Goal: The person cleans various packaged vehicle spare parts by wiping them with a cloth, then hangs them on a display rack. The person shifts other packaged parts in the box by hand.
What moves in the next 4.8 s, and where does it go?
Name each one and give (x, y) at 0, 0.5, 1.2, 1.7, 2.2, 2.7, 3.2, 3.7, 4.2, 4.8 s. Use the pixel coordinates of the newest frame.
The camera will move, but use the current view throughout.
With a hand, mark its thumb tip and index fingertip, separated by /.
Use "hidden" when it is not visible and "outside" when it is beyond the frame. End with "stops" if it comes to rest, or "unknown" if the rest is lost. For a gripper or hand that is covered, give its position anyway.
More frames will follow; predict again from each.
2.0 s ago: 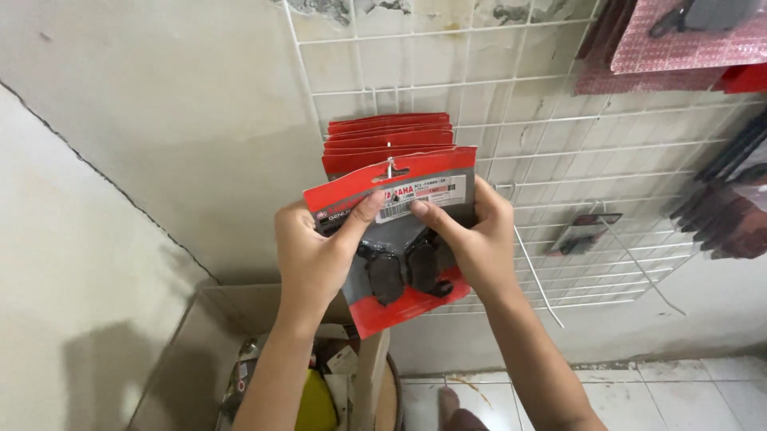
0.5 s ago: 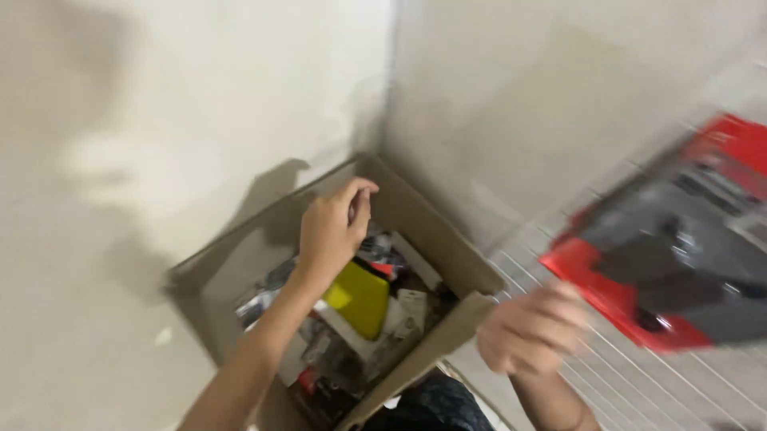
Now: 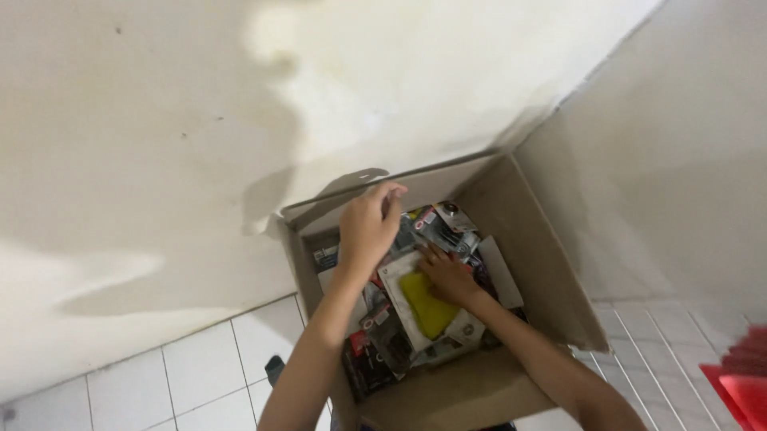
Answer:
yellow and dark grey cloth: (428, 304) (472, 289) (428, 353) (461, 336) (500, 313) (512, 300) (508, 296) (509, 328) (470, 331) (514, 331)
red gasket packet with white back: (407, 305) (407, 305) (411, 299) (440, 292) (454, 286) (471, 278) (420, 281) (379, 317) stops
white-backed part card: (501, 272) (501, 272) (501, 272) (501, 272) (501, 272) (501, 272) (501, 272) (501, 272) (501, 272) (472, 279)
left hand: (396, 197)/(402, 193) (397, 236)/(403, 232) (385, 227)/(392, 224) (384, 230)/(391, 228) (380, 231)/(386, 228) (381, 230)/(388, 227) (380, 232)/(387, 230) (377, 231)/(384, 230) (377, 229)/(383, 228) (383, 234)/(390, 232)
right hand: (432, 292)/(416, 262) (456, 250)/(461, 251) (380, 345)/(374, 326) (424, 344)/(409, 319) (469, 292)/(458, 279) (482, 276)/(464, 260) (470, 254)/(466, 222) (483, 295)/(468, 291) (452, 315)/(441, 316) (490, 304)/(492, 299)

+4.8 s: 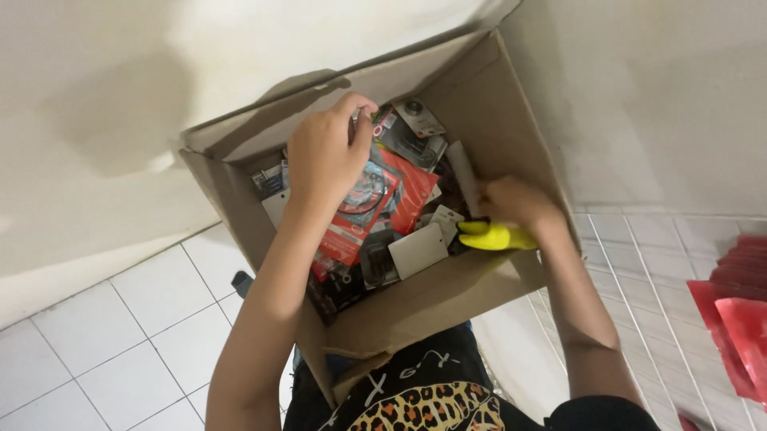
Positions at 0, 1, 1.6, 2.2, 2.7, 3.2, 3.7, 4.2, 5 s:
yellow and dark grey cloth: (494, 236) (475, 239) (490, 229) (460, 263) (388, 274) (403, 271) (458, 305) (376, 325) (397, 258)
red and black blister pack of small parts: hidden hidden (436, 225) (369, 235) (358, 221) (337, 236) (329, 238) (337, 230) (339, 212)
left hand: (365, 111)/(373, 110) (369, 113)/(378, 114) (378, 128)/(383, 127) (351, 258)/(346, 217) (352, 259)/(339, 207) (307, 225)/(340, 210) (299, 234)/(311, 182) (278, 223)/(323, 176) (265, 202)/(336, 170)
right hand: (481, 206)/(482, 201) (467, 204)/(474, 201) (469, 185)/(461, 193) (486, 175)/(458, 190) (378, 270)/(376, 241) (387, 259)/(376, 240) (447, 275)/(457, 252) (370, 290)/(370, 263) (376, 243)/(402, 242)

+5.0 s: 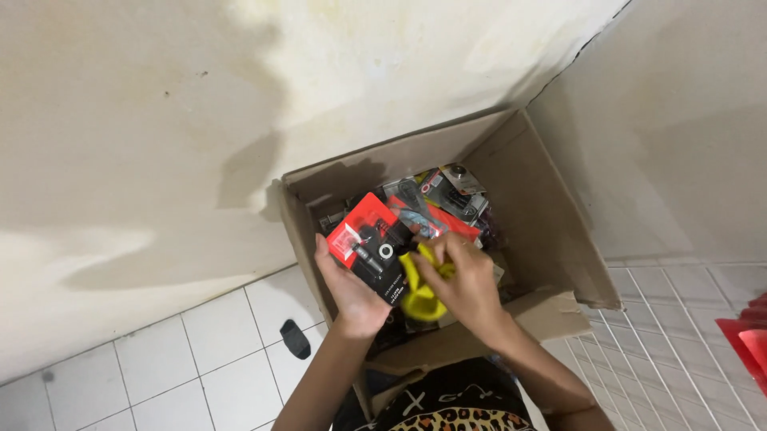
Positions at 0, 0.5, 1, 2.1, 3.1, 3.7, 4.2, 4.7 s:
yellow and dark grey cloth: (423, 287) (407, 336) (427, 295) (407, 308) (430, 310) (414, 294) (423, 292) (411, 347)
red and black blister pack of small parts: (375, 248) (380, 243) (375, 248) (373, 250) (354, 258) (383, 292) (387, 290) (355, 267)
left hand: (318, 238)/(374, 215) (319, 236)/(365, 217) (317, 234)/(374, 205) (319, 236)/(370, 201) (300, 236)/(353, 199) (355, 241)/(401, 221) (365, 251)/(401, 237) (319, 244)/(344, 198)
right hand: (405, 275)/(427, 273) (403, 293)/(432, 300) (419, 283)/(456, 300) (395, 277)/(400, 259) (413, 292)/(421, 284) (403, 261)/(394, 247) (405, 257)/(400, 245) (403, 318)/(397, 309)

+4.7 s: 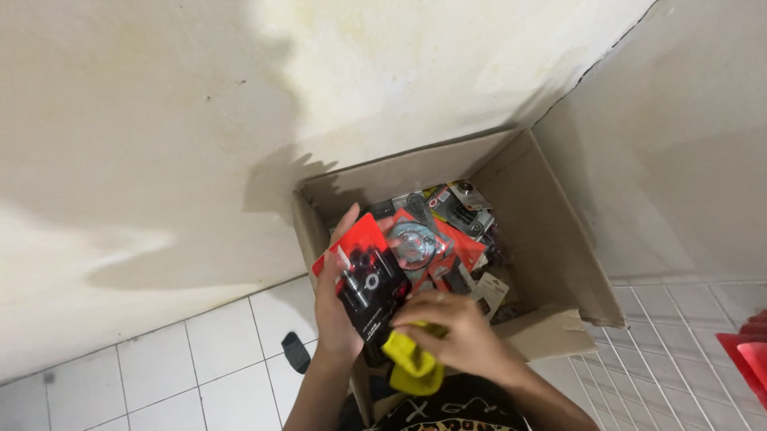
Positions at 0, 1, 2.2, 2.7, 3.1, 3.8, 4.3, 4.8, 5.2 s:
yellow and dark grey cloth: (413, 357) (396, 338) (405, 257) (431, 233) (457, 226) (413, 236) (428, 258) (441, 239) (429, 244)
red and black blister pack of small parts: (363, 274) (371, 275) (385, 231) (389, 224) (384, 206) (373, 225) (384, 217) (389, 222) (391, 221)
left hand: (330, 250)/(356, 209) (320, 251)/(378, 216) (359, 220)/(385, 194) (378, 224)/(387, 212) (358, 213)/(363, 199) (349, 212)/(363, 203) (356, 217)/(366, 208) (364, 220)/(366, 207) (370, 223)/(369, 206)
right hand: (407, 328)/(402, 319) (396, 296)/(427, 313) (404, 259)/(408, 219) (442, 214)/(430, 211) (490, 212)/(497, 196) (427, 261)/(408, 213) (416, 294)/(400, 241) (444, 257)/(424, 202) (417, 268)/(407, 215)

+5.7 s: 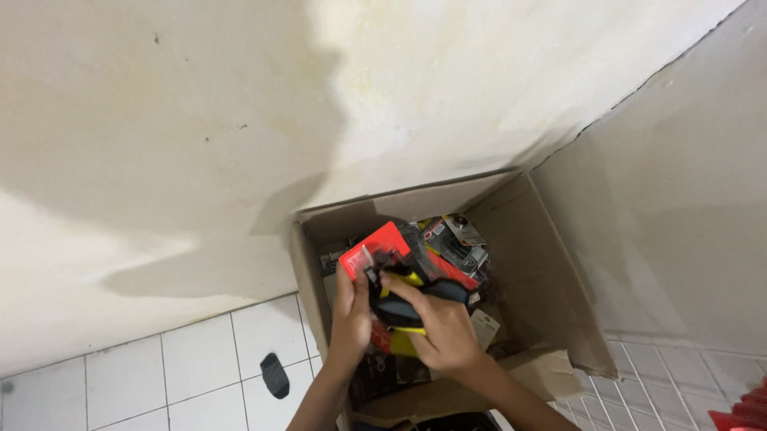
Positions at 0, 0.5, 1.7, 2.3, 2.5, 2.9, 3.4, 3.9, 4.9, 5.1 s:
yellow and dark grey cloth: (415, 306) (417, 274) (454, 307) (415, 345) (424, 352) (460, 319) (462, 310) (491, 322) (428, 359) (431, 338)
red and black blister pack of small parts: (380, 265) (396, 296) (398, 295) (398, 285) (391, 287) (395, 292) (402, 306) (399, 338) (389, 263) (388, 268)
left hand: (359, 271)/(362, 250) (376, 276)/(386, 265) (372, 272)/(385, 268) (370, 265)/(383, 273) (365, 266)/(379, 271) (371, 266)/(384, 273) (389, 278)/(401, 280) (363, 269)/(408, 275) (355, 269)/(371, 259) (358, 270)/(374, 260)
right hand: (417, 320)/(396, 272) (431, 283)/(419, 235) (457, 277)/(467, 256) (401, 317)/(396, 298) (397, 336)/(392, 315) (437, 289)/(438, 268) (438, 285)/(414, 271) (416, 314)/(399, 288) (411, 320)/(402, 305) (422, 298)/(419, 280)

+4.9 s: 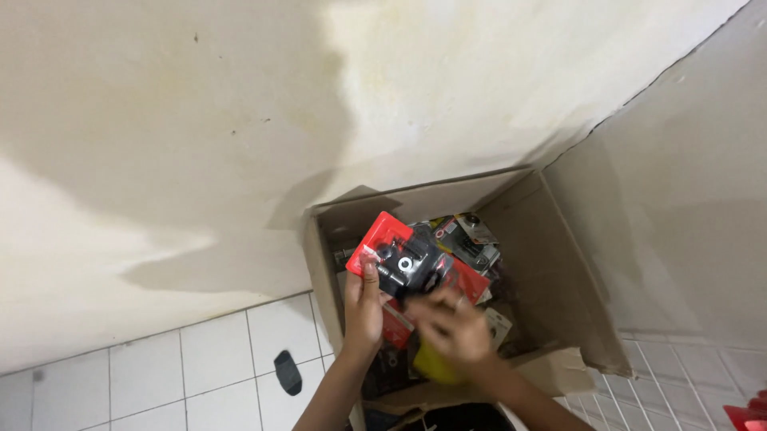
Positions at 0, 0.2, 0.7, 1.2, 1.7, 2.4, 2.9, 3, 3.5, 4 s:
yellow and dark grey cloth: (439, 353) (441, 332) (447, 334) (457, 325) (455, 328) (477, 322) (446, 335) (450, 335) (407, 359) (401, 353)
red and black blister pack of small parts: (399, 259) (399, 264) (404, 264) (410, 294) (418, 312) (423, 323) (394, 283) (397, 279) (360, 307) (372, 308)
left hand: (366, 264)/(382, 255) (369, 265)/(385, 256) (374, 267)/(387, 257) (374, 264)/(391, 258) (401, 269)/(417, 268) (402, 274)/(425, 287) (363, 264)/(374, 264) (363, 264)/(370, 252) (336, 260)/(367, 262) (350, 272)/(385, 274)
right hand: (422, 314)/(413, 299) (432, 293)/(430, 275) (438, 296)/(435, 280) (445, 279)/(443, 261) (435, 293)/(432, 279) (429, 284)/(419, 271) (434, 297)/(437, 281) (448, 293)/(450, 280) (391, 323)/(389, 309) (389, 315)/(395, 303)

